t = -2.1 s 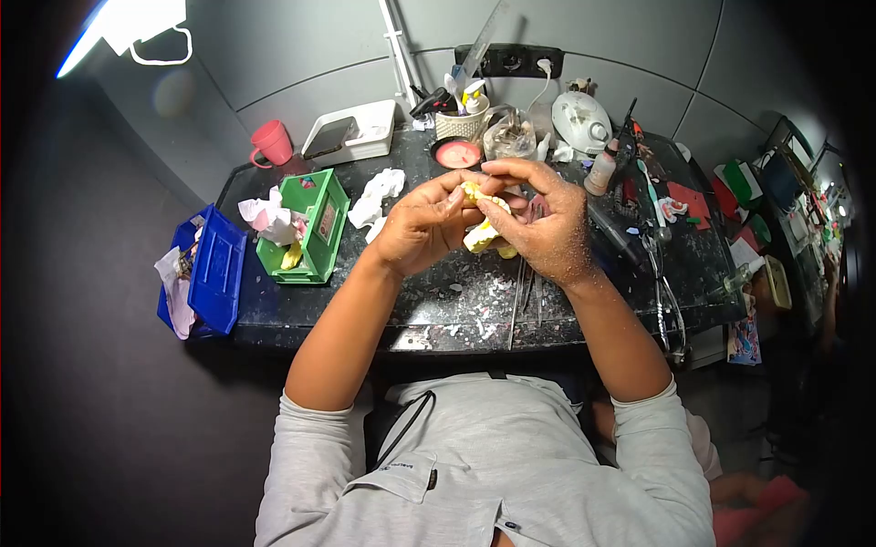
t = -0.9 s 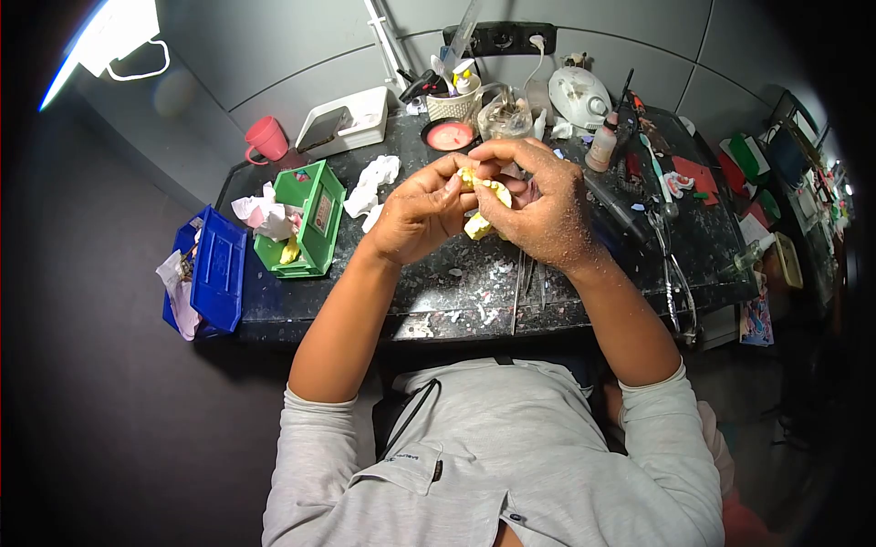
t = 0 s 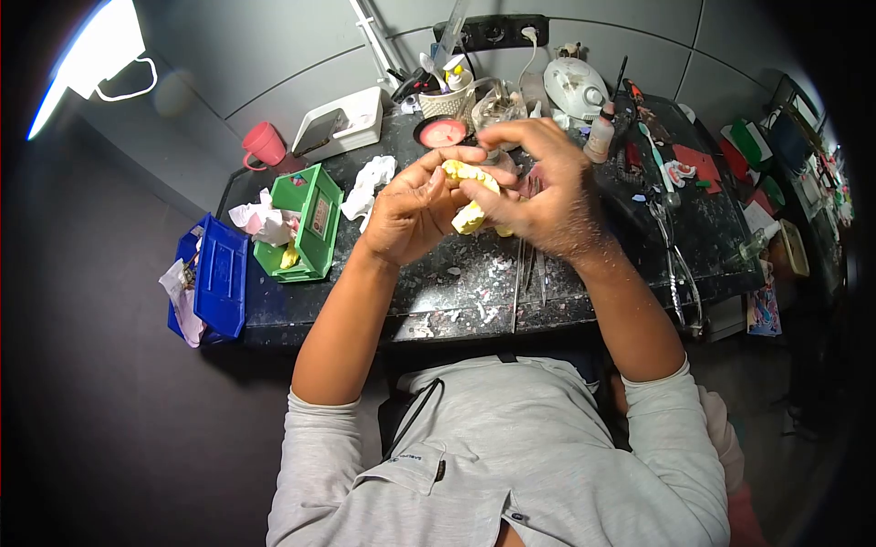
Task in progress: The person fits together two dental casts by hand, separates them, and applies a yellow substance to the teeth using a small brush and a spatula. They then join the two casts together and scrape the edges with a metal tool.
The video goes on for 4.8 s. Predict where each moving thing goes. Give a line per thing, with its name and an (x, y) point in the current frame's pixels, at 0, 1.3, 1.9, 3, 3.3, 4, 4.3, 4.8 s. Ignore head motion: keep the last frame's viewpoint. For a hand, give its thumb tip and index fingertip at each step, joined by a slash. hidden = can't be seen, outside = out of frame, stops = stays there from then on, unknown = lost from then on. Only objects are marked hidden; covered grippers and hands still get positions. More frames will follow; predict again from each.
right hand: (488, 176)/(490, 140) (478, 185)/(483, 172) (478, 188)/(477, 171) (479, 186)/(479, 168) (480, 185)/(485, 166) (483, 187)/(484, 172) stops

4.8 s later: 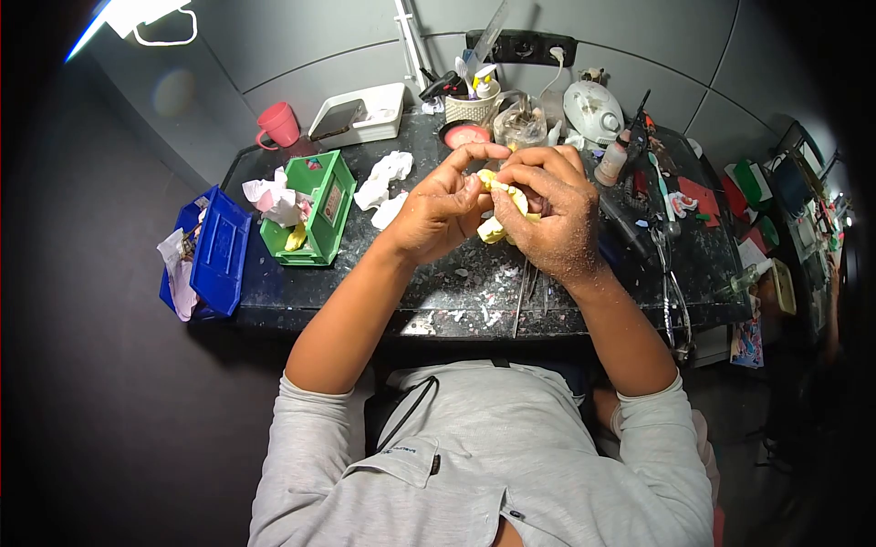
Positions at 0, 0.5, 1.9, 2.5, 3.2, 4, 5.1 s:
yellow horseshoe-shaped dental cast with white rim: (502, 202) (502, 202) (504, 198) (467, 210) (464, 216) (459, 210) (451, 207)
left hand: (479, 171)/(503, 150) (479, 174)/(502, 150) (479, 172)/(510, 155) (458, 148)/(492, 158) (445, 142)/(491, 165) (457, 183)/(484, 171) (448, 185)/(483, 166)

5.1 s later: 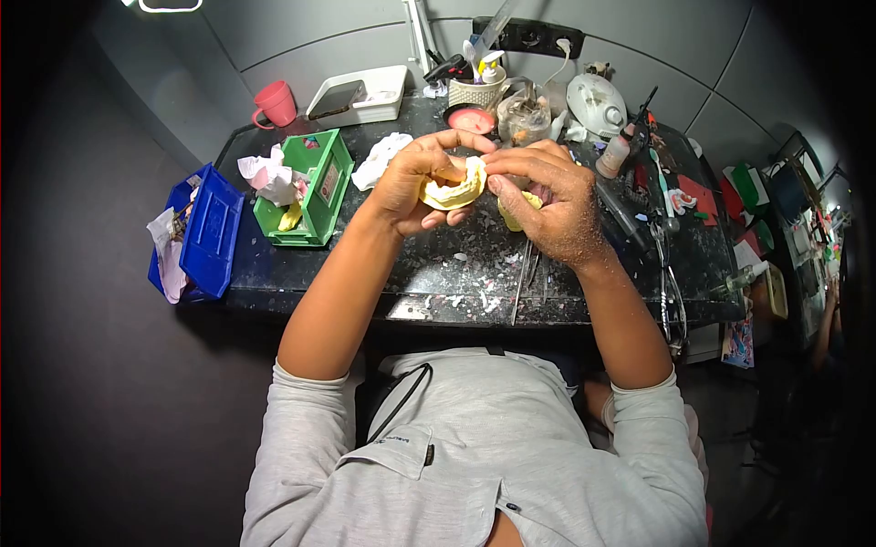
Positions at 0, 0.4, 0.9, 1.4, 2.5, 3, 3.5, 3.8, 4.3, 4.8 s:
yellow horseshoe-shaped dental cast with white rim: (456, 189) (456, 190) (452, 191) (444, 194) (444, 192) (450, 183) (468, 170) stops
left hand: (454, 166)/(489, 149) (451, 166)/(494, 150) (437, 118)/(478, 156) (424, 111)/(477, 162) (415, 108)/(477, 153) (422, 115)/(453, 139) (454, 142)/(466, 133) (466, 147)/(467, 135) stops
right hand: (498, 184)/(494, 169) (497, 187)/(494, 174) (493, 191)/(492, 175) (487, 207)/(482, 191) (487, 202)/(481, 187) (467, 216)/(485, 165) (473, 200)/(493, 145) stops

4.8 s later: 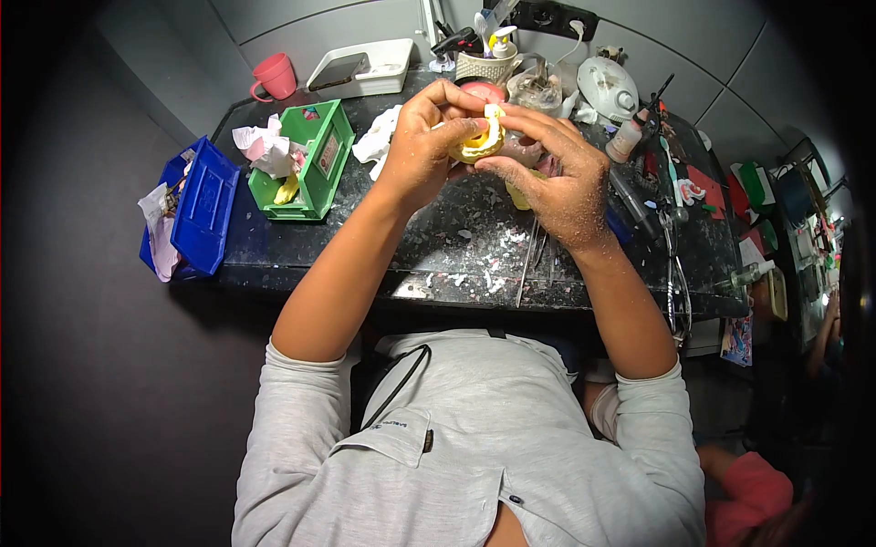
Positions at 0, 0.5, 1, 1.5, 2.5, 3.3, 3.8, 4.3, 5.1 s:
yellow horseshoe-shaped dental cast with white rim: (482, 142) (483, 141) (482, 141) (482, 141) (480, 140) (480, 140) (480, 140) (484, 137) (462, 121)
left hand: (482, 119)/(479, 105) (480, 118)/(477, 105) (480, 119)/(477, 106) (480, 119)/(478, 106) (482, 122)/(478, 112) (481, 121)/(480, 112) (471, 116)/(496, 116) (473, 113)/(506, 123) (440, 90)/(485, 102)

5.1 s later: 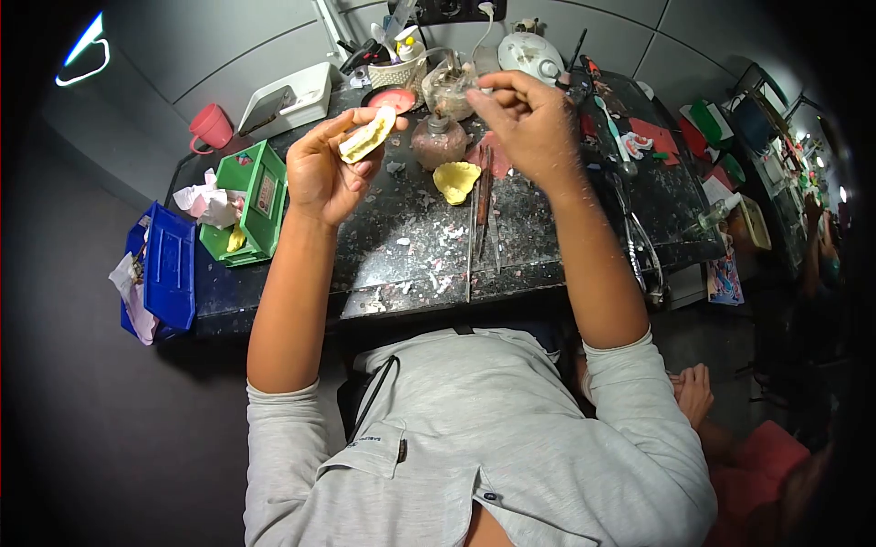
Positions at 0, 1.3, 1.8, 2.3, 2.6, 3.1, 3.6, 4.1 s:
yellow horseshoe-shaped dental cast with white rim: (368, 135) (351, 130) stops
wax knife with wooden handle: (483, 196) (482, 197) (516, 140) (477, 87) (521, 61) (501, 78) stops
left hand: (340, 111)/(386, 111) (319, 109)/(365, 103) stops
right hand: (469, 101)/(480, 89) (476, 193)/(486, 187) (504, 128)/(510, 136) (508, 101)/(497, 96) (514, 73)/(512, 74) (496, 80)/(496, 75) stops

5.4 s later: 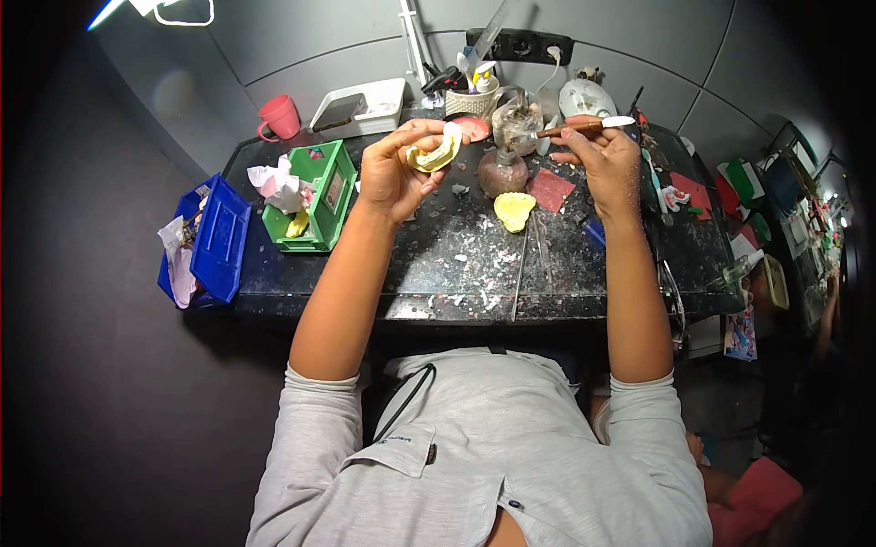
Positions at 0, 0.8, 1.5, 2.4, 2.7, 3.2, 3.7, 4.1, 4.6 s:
yellow horseshoe-shaped dental cast with white rim: (437, 150) (439, 147) hidden (448, 145) (447, 145) (426, 136) (423, 130) (429, 127) (444, 138)
wax knife with wooden handle: (572, 127) (570, 127) (568, 127) (560, 140) (567, 126) (550, 117) (535, 123) (573, 126) (570, 129)
right hand: (567, 129)/(566, 121) (571, 125)/(568, 120) (568, 127)/(566, 121) (563, 135)/(561, 137) (575, 123)/(571, 119) (558, 117)/(556, 111) (543, 123)/(540, 113) (580, 128)/(578, 122) (579, 128)/(579, 117)

